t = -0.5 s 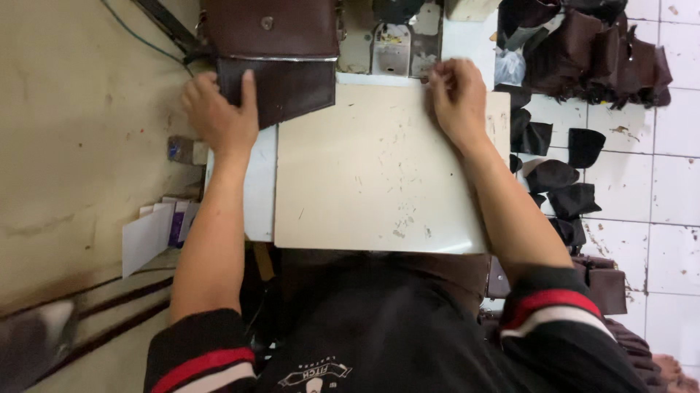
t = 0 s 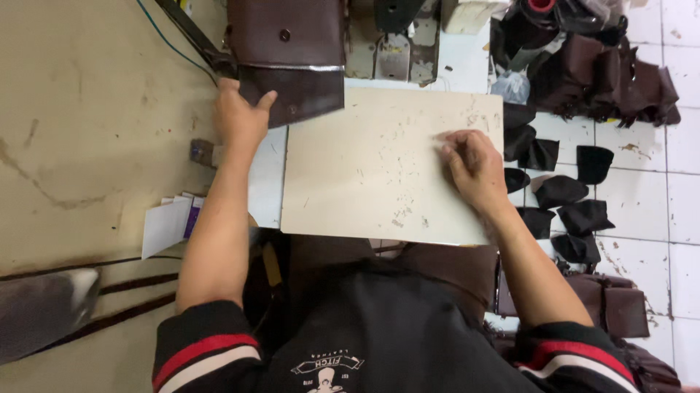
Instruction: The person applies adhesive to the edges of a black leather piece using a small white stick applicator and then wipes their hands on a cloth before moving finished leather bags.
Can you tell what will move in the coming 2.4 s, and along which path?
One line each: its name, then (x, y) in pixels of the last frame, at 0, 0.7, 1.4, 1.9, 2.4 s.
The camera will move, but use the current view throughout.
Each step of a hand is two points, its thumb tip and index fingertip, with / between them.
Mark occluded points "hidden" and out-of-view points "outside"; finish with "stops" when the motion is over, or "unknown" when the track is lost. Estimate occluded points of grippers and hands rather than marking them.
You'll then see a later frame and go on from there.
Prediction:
dark brown leather flap bag with zipper: (288, 57) (385, 133) (377, 104) (379, 109) (389, 122)
left hand: (272, 94)/(238, 88) (373, 83)/(356, 82) (369, 168)/(414, 140) (420, 187)/(418, 172) (426, 193)/(424, 181)
right hand: (445, 150)/(451, 146) (417, 194)/(397, 182) (420, 193)/(416, 176) (435, 178)/(432, 175) (434, 190)/(438, 182)

